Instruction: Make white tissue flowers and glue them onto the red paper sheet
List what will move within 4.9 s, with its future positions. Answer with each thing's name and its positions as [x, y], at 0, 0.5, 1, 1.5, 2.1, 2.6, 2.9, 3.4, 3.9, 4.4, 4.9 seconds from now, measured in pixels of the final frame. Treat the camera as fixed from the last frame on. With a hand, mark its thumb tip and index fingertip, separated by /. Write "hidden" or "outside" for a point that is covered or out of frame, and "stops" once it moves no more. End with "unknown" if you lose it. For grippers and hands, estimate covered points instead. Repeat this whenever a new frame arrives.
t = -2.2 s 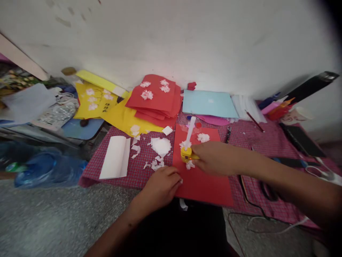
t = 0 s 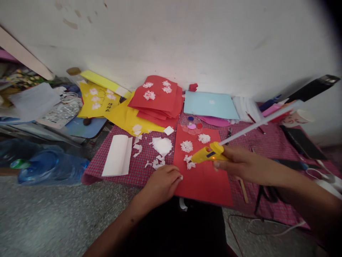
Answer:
yellow hot glue gun: [211, 153] [233, 174] [236, 174] [236, 173] [237, 173] [236, 171] [236, 171] [238, 175] [234, 179] [230, 180] [226, 180]
small white tissue petal: hidden hidden hidden hidden hidden hidden hidden [164, 167] [161, 167] [165, 174] [174, 178]
left hand: [181, 179]/[183, 179] [183, 166]/[182, 167] [185, 164]/[183, 165] [185, 164]/[184, 164] [154, 160]/[156, 156] [170, 171]/[166, 162] [167, 167]/[167, 170] [166, 169]/[168, 170] [161, 169]/[161, 169] [169, 177]/[162, 178] [172, 179]/[174, 177]
right hand: [214, 162]/[219, 167] [235, 180]/[226, 187] [237, 180]/[228, 189] [237, 180]/[227, 187] [237, 179]/[226, 184] [236, 177]/[226, 183] [237, 177]/[226, 183] [237, 184]/[225, 186] [234, 187]/[223, 189] [232, 189]/[221, 191] [228, 190]/[219, 194]

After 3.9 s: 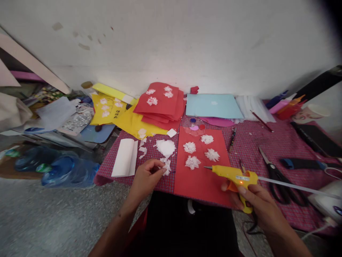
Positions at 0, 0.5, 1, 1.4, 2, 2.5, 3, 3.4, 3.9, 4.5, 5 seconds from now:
yellow hot glue gun: [237, 178] [233, 179] [228, 179] [221, 180] [206, 185] [204, 182] [205, 180] [206, 180] [211, 180] stops
small white tissue petal: [164, 167] [167, 173] [176, 177] [182, 179] [182, 179] [183, 179] [182, 178] [184, 176] [188, 170] [192, 167] [191, 166]
left hand: [165, 169]/[164, 169] [171, 175]/[165, 177] [175, 178]/[177, 177] [177, 179]/[183, 180] [177, 180]/[183, 181] [178, 180]/[183, 182] [178, 179]/[183, 181] [181, 177]/[185, 180] [186, 172]/[186, 175] [189, 169]/[188, 172] [188, 168]/[188, 170]
right hand: [237, 186]/[227, 189] [234, 188]/[224, 191] [231, 188]/[222, 194] [223, 190]/[221, 196] [206, 194]/[204, 185] [205, 191]/[203, 179] [204, 189]/[203, 179] [206, 189]/[203, 182] [210, 189]/[207, 184] [213, 188]/[209, 179] [212, 189]/[208, 185]

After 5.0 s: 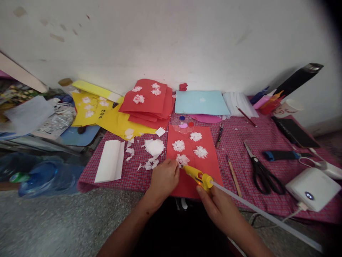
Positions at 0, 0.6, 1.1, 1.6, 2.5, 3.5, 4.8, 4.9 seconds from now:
yellow hot glue gun: [200, 178] [217, 182] [217, 178] [219, 178] [219, 178] [225, 175] [229, 174] [229, 175]
left hand: [176, 167]/[177, 169] [176, 167]/[177, 169] [177, 168]/[179, 169] [176, 169]/[180, 168] [177, 178]/[183, 169] [148, 164]/[151, 170] [126, 163]/[127, 161] [126, 164]/[127, 163]
right hand: [199, 187]/[196, 184] [214, 193]/[211, 194] [216, 186]/[211, 194] [217, 182]/[213, 196] [217, 183]/[212, 190] [225, 179]/[216, 187] [227, 180]/[219, 184] [227, 180]/[218, 184]

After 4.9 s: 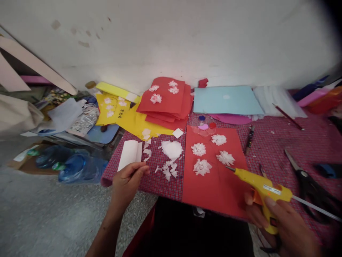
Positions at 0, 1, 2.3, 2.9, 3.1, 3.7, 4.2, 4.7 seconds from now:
left hand: [145, 167]/[145, 165] [171, 179]/[178, 170] [189, 176]/[192, 179] [187, 173]/[191, 174] [180, 169]/[184, 169] [174, 170]/[176, 169] [204, 194]/[210, 197] [209, 190]/[212, 191]

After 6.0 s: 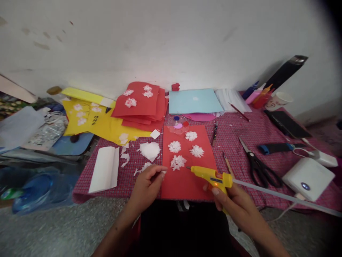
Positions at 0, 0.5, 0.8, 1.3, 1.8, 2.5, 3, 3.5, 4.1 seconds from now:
yellow hot glue gun: [214, 178] [213, 168] [198, 148] [173, 145] [175, 149] [175, 151] stops
small white tissue petal: [164, 172] [171, 165] hidden hidden hidden hidden hidden hidden hidden
left hand: [163, 173]/[167, 171] [168, 170]/[173, 171] [169, 174]/[175, 176] [169, 181]/[176, 181] stops
right hand: [214, 189]/[210, 192] [212, 178]/[209, 180] [198, 158]/[203, 164] [175, 151]/[183, 154] [179, 155]/[184, 158] [179, 156]/[183, 158] [179, 157]/[184, 159] stops

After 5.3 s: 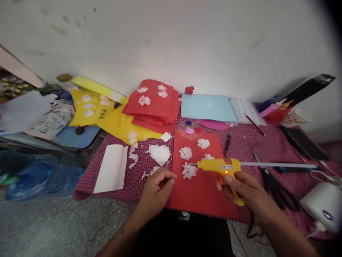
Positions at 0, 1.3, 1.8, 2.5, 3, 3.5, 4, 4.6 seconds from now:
yellow hot glue gun: [223, 168] [251, 182] [249, 181] [248, 180] [248, 180] [249, 183] [277, 198] [256, 193]
small white tissue petal: [175, 178] [183, 168] stops
left hand: [173, 179]/[177, 181] [180, 168]/[182, 171] [179, 169]/[183, 170] [179, 169]/[184, 164] [182, 167]/[184, 169] [179, 171]/[181, 171] [199, 180]/[204, 178] [132, 187]/[122, 204]
right hand: [224, 174]/[221, 187] [251, 189]/[239, 190] [248, 188]/[237, 190] [249, 187]/[235, 188] [249, 187]/[234, 187] [250, 188]/[237, 189] [274, 205]/[256, 195] [251, 200]/[237, 196]

